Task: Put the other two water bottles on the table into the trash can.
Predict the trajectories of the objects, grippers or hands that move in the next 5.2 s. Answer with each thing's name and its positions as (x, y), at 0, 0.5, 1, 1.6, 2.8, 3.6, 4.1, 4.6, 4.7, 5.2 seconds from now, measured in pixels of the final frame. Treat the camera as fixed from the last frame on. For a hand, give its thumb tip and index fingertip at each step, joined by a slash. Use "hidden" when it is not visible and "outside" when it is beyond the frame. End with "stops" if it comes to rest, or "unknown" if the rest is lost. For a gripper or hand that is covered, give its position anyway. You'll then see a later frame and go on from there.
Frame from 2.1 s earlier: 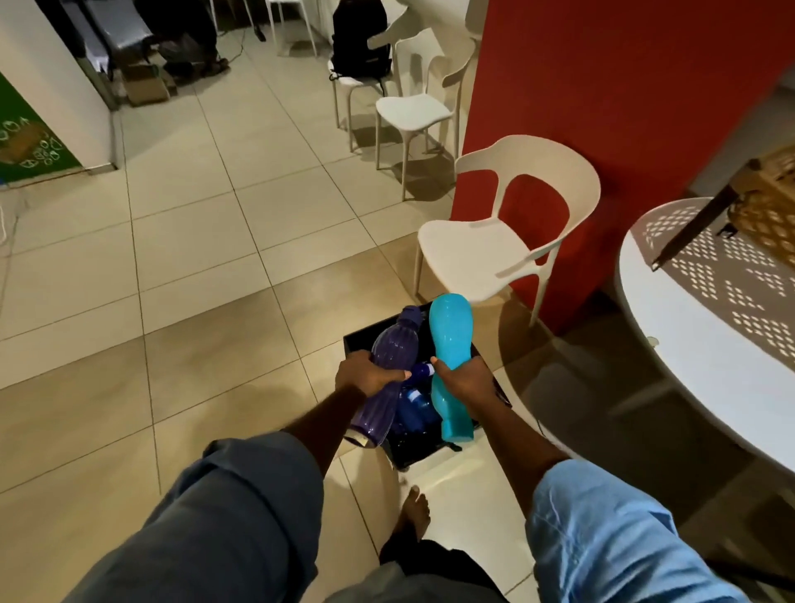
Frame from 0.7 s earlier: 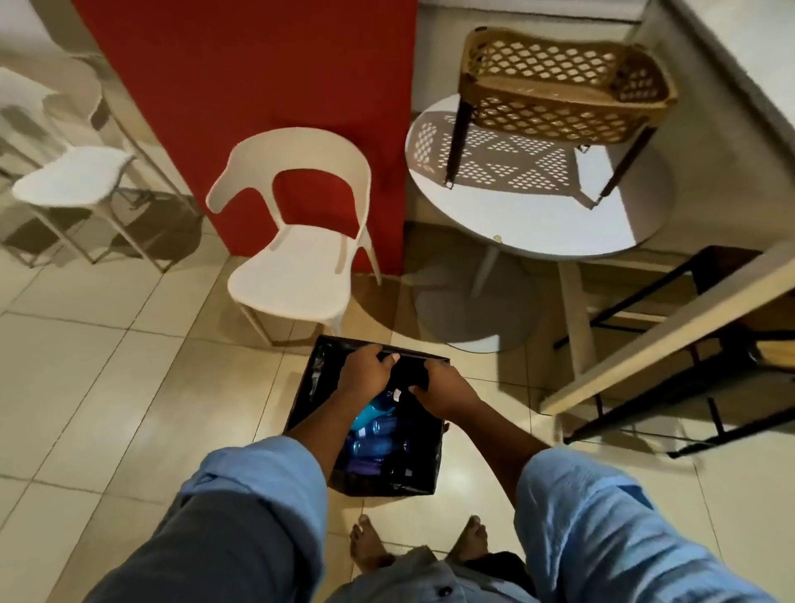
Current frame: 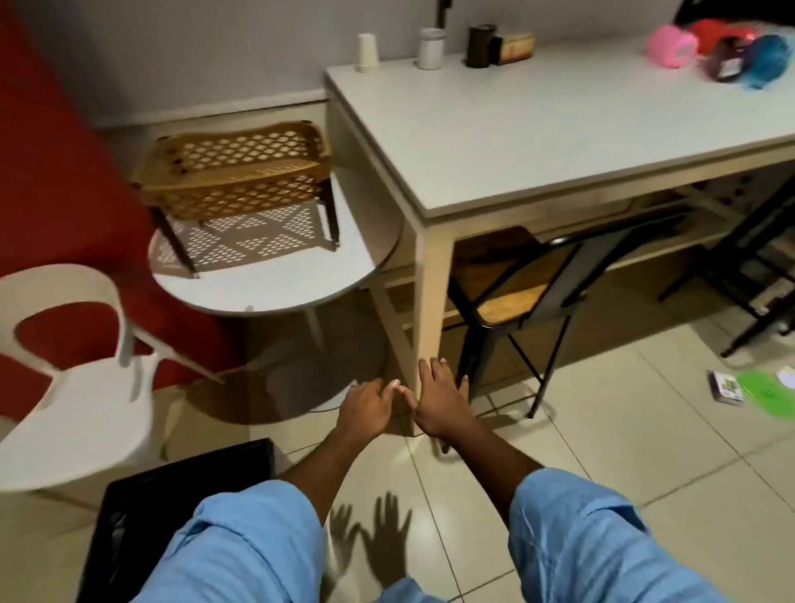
maroon water bottle with metal cap: (727, 57) (727, 57) (727, 57) (727, 57) (727, 57) (732, 55) (755, 51) outside outside outside
translucent blue ribbed water bottle: (766, 60) (766, 60) (766, 60) (766, 60) (766, 60) (745, 73) (767, 68) outside outside outside
left hand: (399, 380)/(393, 393) (575, 357)/(575, 365) (785, 303)/(753, 287) outside outside/(771, 24) (744, 55)/(723, 47) (769, 47)/(740, 49) outside/(794, 59) outside outside
right hand: (408, 380)/(431, 354) (598, 358)/(615, 351) (780, 323)/outside outside outside (748, 48)/(770, 58) (772, 40)/(783, 54) outside outside outside

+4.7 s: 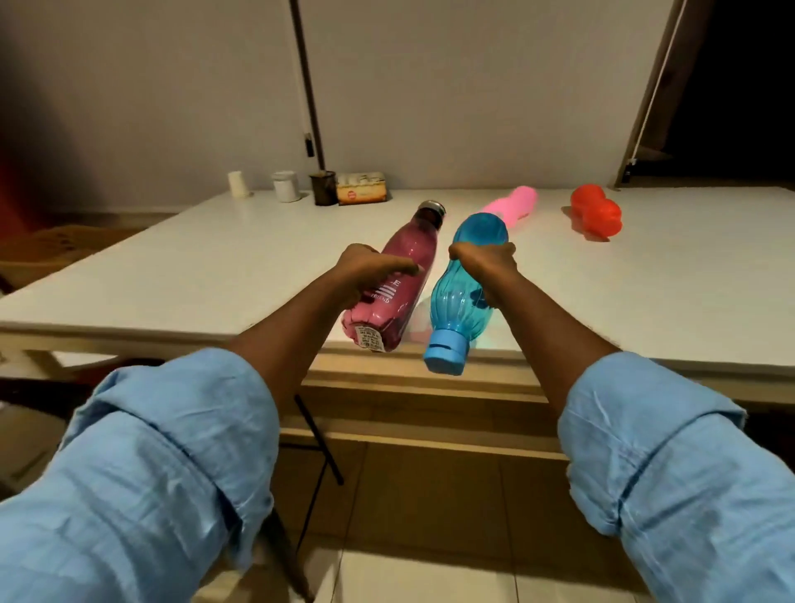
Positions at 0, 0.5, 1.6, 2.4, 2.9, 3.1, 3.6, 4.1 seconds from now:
maroon water bottle with metal cap: (395, 279) (224, 389) outside outside outside outside outside hidden
translucent blue ribbed water bottle: (466, 291) (319, 378) outside outside outside outside outside outside
left hand: (421, 270)/(391, 268) (245, 385)/(226, 371) outside outside outside outside outside outside
right hand: (450, 254)/(498, 250) (276, 334)/(347, 305) outside outside outside outside outside outside

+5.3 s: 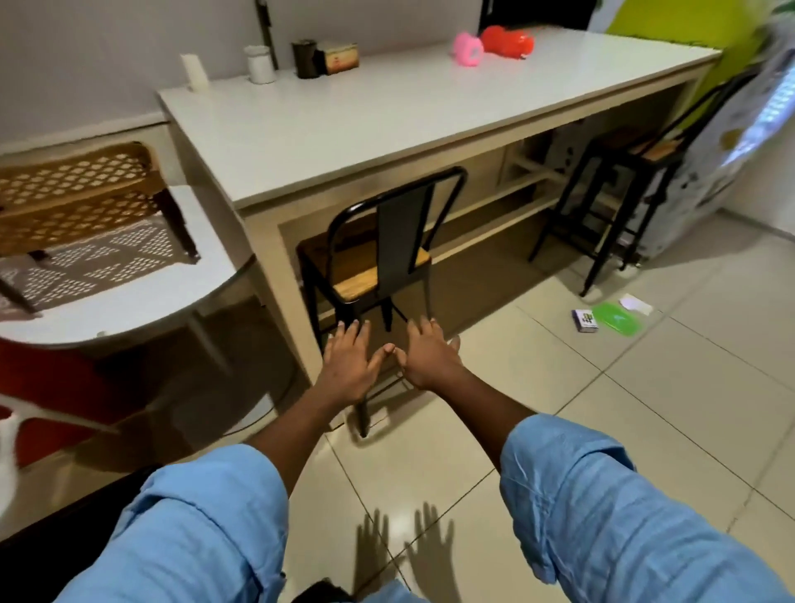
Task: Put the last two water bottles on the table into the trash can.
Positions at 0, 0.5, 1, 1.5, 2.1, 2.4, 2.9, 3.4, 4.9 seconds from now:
pink water bottle: (467, 48) (467, 48) (467, 48) (467, 48) (467, 48) (467, 48) (467, 48) (467, 48) (492, 40)
left hand: (391, 341)/(369, 315) (528, 231)/(510, 205) (590, 125)/(575, 105) (595, 79)/(576, 66) (559, 41)/(539, 33) (543, 30)/(524, 24) (515, 25)/(494, 26) (488, 49)/(463, 37) (512, 33)/(492, 43)
right hand: (398, 341)/(415, 314) (534, 240)/(553, 226) (607, 152)/(623, 139) (629, 92)/(643, 80) (586, 51)/(595, 41) (565, 38)/(572, 31) (528, 27)/(534, 22) (506, 43)/(515, 25) (516, 37)/(520, 24)

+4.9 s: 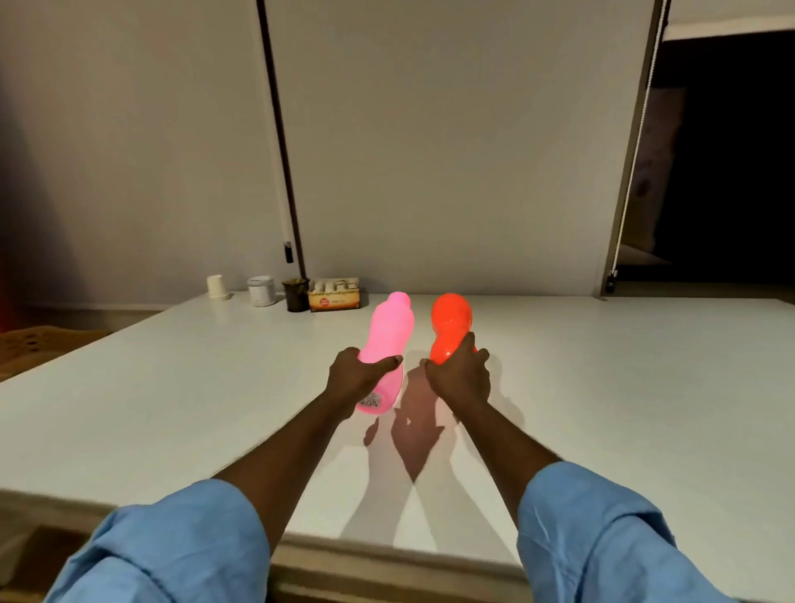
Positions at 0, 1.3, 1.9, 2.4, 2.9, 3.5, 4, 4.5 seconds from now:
pink water bottle: (385, 352) outside outside outside outside outside outside outside
red-orange water bottle: (450, 338) outside outside outside outside outside outside outside
left hand: (396, 356)/(371, 358) outside outside outside outside outside outside outside
right hand: (425, 361)/(467, 338) outside outside outside outside outside outside outside

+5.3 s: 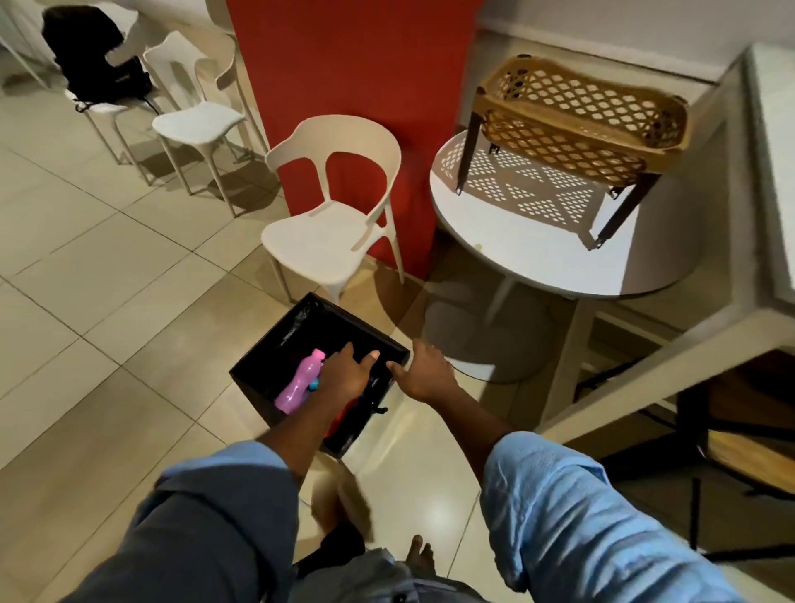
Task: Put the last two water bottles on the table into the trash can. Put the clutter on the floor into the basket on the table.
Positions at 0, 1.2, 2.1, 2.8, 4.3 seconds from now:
left hand: (378, 352)/(351, 343) outside unknown
right hand: (392, 363)/(417, 345) outside unknown

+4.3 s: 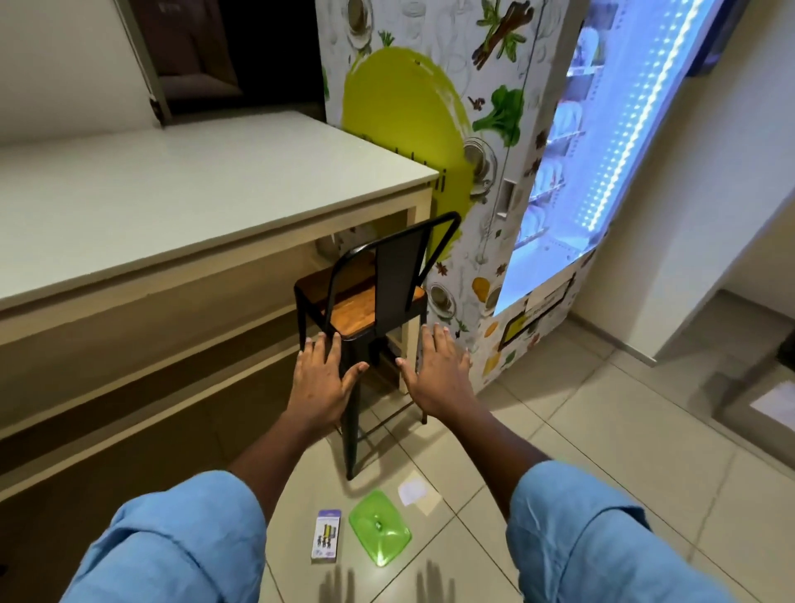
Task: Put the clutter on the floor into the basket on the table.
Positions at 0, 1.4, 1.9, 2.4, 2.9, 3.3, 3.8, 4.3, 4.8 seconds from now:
green plastic lid: (380, 527) (380, 527) (380, 527) (380, 527) (380, 527) (377, 530) (372, 523) (341, 513) (291, 533)
left hand: (361, 362)/(334, 333) (322, 384)/(287, 376) (321, 437)/(296, 431) (337, 487)/(316, 483) (361, 515)/(352, 528) (362, 524)/(354, 544) (364, 525)/(356, 534) (329, 517)/(326, 515) (281, 539)/(278, 537)
right hand: (400, 357)/(426, 323) (336, 384)/(348, 354) (330, 434)/(336, 411) (351, 476)/(358, 458) (371, 502)/(377, 491) (380, 521)/(392, 510) (376, 505)/(389, 502) (366, 483)/(365, 483) (330, 525)/(341, 519)

